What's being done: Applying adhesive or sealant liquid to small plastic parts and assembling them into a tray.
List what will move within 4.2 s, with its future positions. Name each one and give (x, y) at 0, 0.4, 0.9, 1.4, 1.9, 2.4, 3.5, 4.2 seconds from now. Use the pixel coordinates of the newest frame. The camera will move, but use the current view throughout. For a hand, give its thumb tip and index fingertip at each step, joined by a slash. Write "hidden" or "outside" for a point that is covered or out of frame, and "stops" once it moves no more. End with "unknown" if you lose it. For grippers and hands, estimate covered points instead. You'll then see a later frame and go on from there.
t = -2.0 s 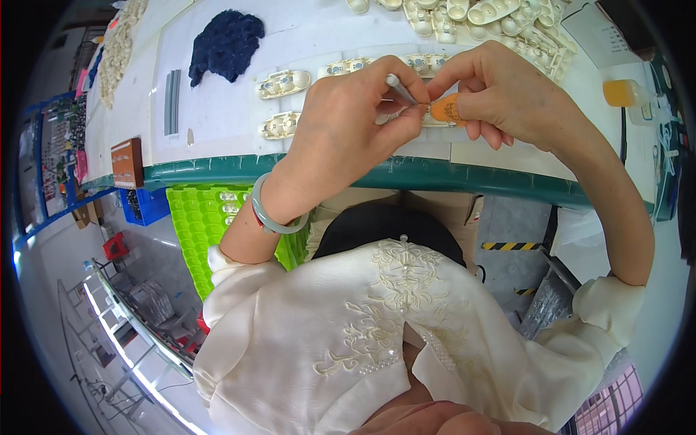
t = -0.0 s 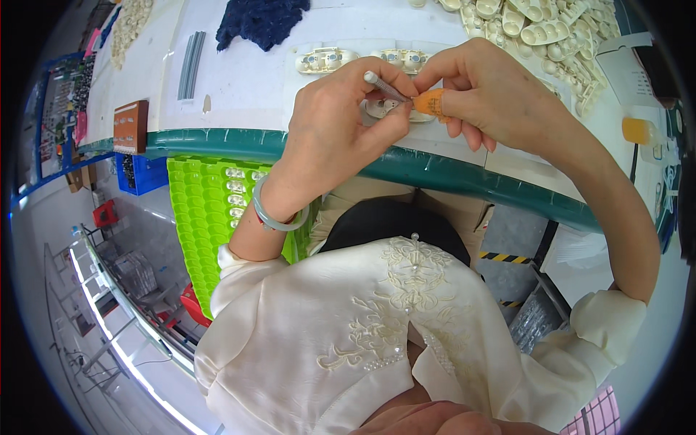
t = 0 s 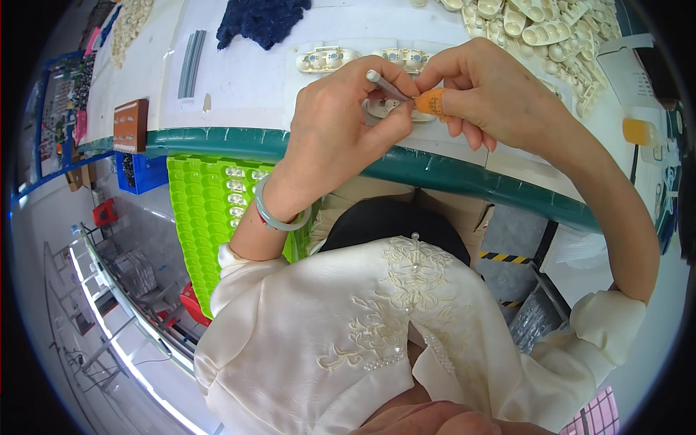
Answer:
silver rod of stacked magnets with white tip: (388, 87) (344, 69) (374, 91) (359, 95) (302, 94) (310, 91) (293, 97) (301, 103)
left hand: (406, 106)/(403, 88) (375, 89)/(366, 68) (387, 104)/(379, 87) (376, 104)/(364, 90) (321, 104)/(312, 88) (329, 104)/(319, 90) (310, 104)/(302, 93) (316, 111)/(303, 101)
right hand: (438, 105)/(429, 104) (427, 103)/(429, 111) (431, 99)/(426, 101) (405, 98)/(403, 102) (408, 101)/(409, 99) (415, 103)/(417, 99) (349, 96)/(356, 97) (334, 87)/(335, 93)

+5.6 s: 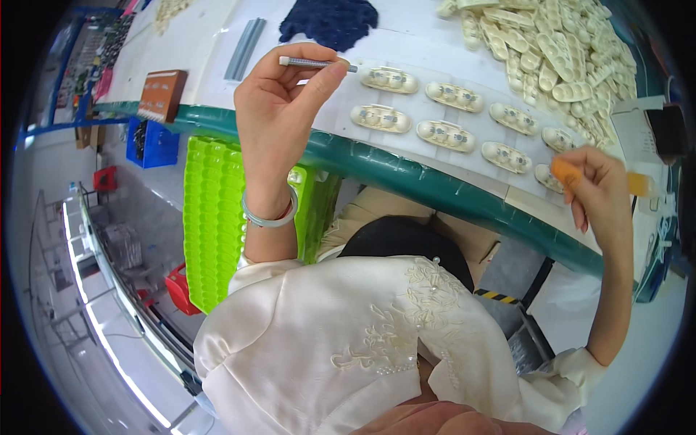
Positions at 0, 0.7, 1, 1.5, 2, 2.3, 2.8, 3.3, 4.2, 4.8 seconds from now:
silver rod of stacked magnets with white tip: (318, 64) (324, 94) (328, 95) (342, 95) (353, 102) (356, 112) (340, 104) (298, 107) (333, 96) (348, 99)
left hand: (340, 72)/(328, 56) (342, 101)/(337, 90) (345, 105)/(340, 93) (358, 110)/(353, 98) (363, 116)/(358, 101) (365, 125)/(362, 109) (357, 114)/(348, 101) (319, 112)/(308, 92) (352, 106)/(348, 94) (364, 110)/(357, 99)
right hand: (559, 163)/(553, 164) (428, 180)/(422, 156) (399, 171)/(391, 147) (403, 140)/(400, 109) (403, 135)/(396, 105) (398, 106)/(394, 100) (389, 111)/(390, 114) (385, 111)/(391, 111) (394, 123)/(398, 112) (391, 124)/(395, 112)

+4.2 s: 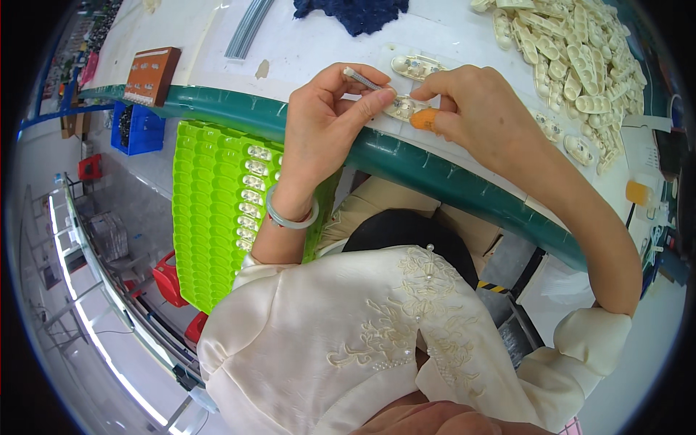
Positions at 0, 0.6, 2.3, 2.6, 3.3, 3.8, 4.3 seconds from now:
silver rod of stacked magnets with white tip: (367, 82) (383, 87) (312, 90) (289, 92) (537, 139) (577, 162) (584, 160)
left hand: (388, 95)/(383, 81) (402, 101)/(393, 88) (336, 94)/(326, 72) (312, 93)/(300, 73) (526, 145)/(529, 129) (561, 172)/(563, 160) (570, 170)/(571, 157)
right hand: (430, 118)/(433, 106) (428, 119)/(429, 106) (430, 103)/(428, 102) (428, 102)/(426, 101) (585, 204)/(593, 182) (565, 202)/(575, 178) (570, 201)/(576, 180)

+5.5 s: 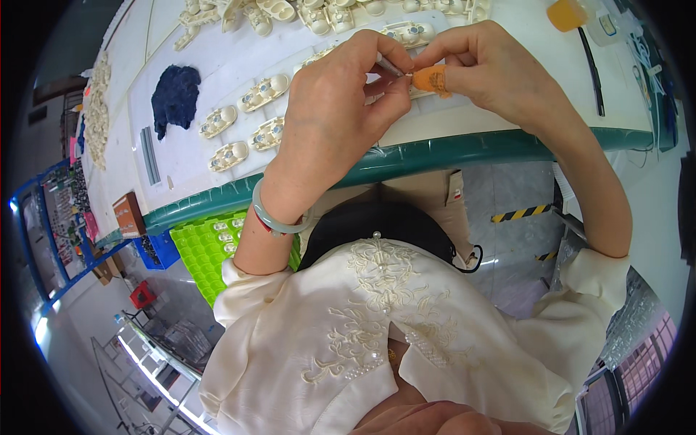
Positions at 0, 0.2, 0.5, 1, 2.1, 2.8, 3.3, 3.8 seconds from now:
silver rod of stacked magnets with white tip: (390, 67) (392, 70) (300, 56) (168, 192) (183, 116) stops
squeeze bottle of amber glue: (570, 13) (570, 13) (570, 13) (570, 13) (570, 13) (570, 13) (569, 13) (591, 50)
left hand: (402, 82)/(398, 62) (400, 84)/(398, 66) (333, 65)/(316, 44) (172, 176)/(166, 172) (369, 162)/(372, 98) (391, 144)/(412, 92) (385, 145)/(396, 92) (402, 149)/(415, 92)
right hand: (435, 77)/(421, 66) (433, 75)/(419, 68) (431, 76)/(420, 75) (472, 71)/(453, 69) (451, 80)/(440, 79) (436, 83)/(421, 79) (570, 35)/(599, 27) (588, 48)/(583, 13)

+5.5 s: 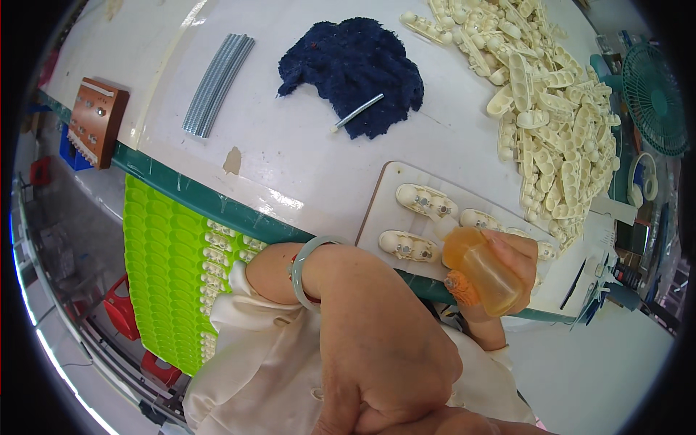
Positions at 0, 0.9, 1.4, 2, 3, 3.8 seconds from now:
squeeze bottle of amber glue: (481, 269) (494, 270) (499, 282) (489, 287) (497, 295) (499, 295)
left hand: outside/(347, 431) outside outside (293, 434)/(362, 428) outside outside
right hand: (443, 270)/(494, 240) (446, 265)/(499, 240) (448, 280)/(511, 254) (444, 286)/(501, 268) (456, 292)/(505, 278) (466, 289)/(510, 281)

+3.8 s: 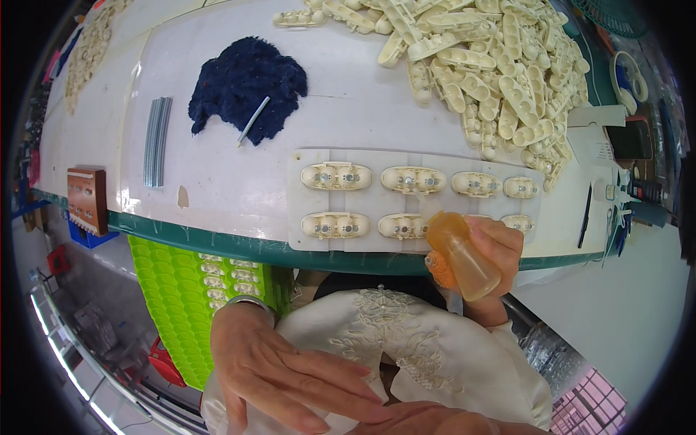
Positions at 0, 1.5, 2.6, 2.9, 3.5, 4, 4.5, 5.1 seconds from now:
squeeze bottle of amber glue: (462, 254) (504, 256) (520, 258) (520, 260) (547, 267) (539, 252) (558, 256) (548, 255)
left hand: outside/(329, 432) outside/(397, 419) (155, 67)/(163, 46) (169, 64)/(174, 46) (178, 65)/(184, 45) stops
right hand: (432, 256)/(473, 235) (470, 259)/(516, 235) (493, 254)/(531, 239) (492, 258)/(529, 240) (522, 267)/(550, 247) (519, 244)/(548, 234) (546, 250)/(566, 234) (527, 250)/(555, 234)

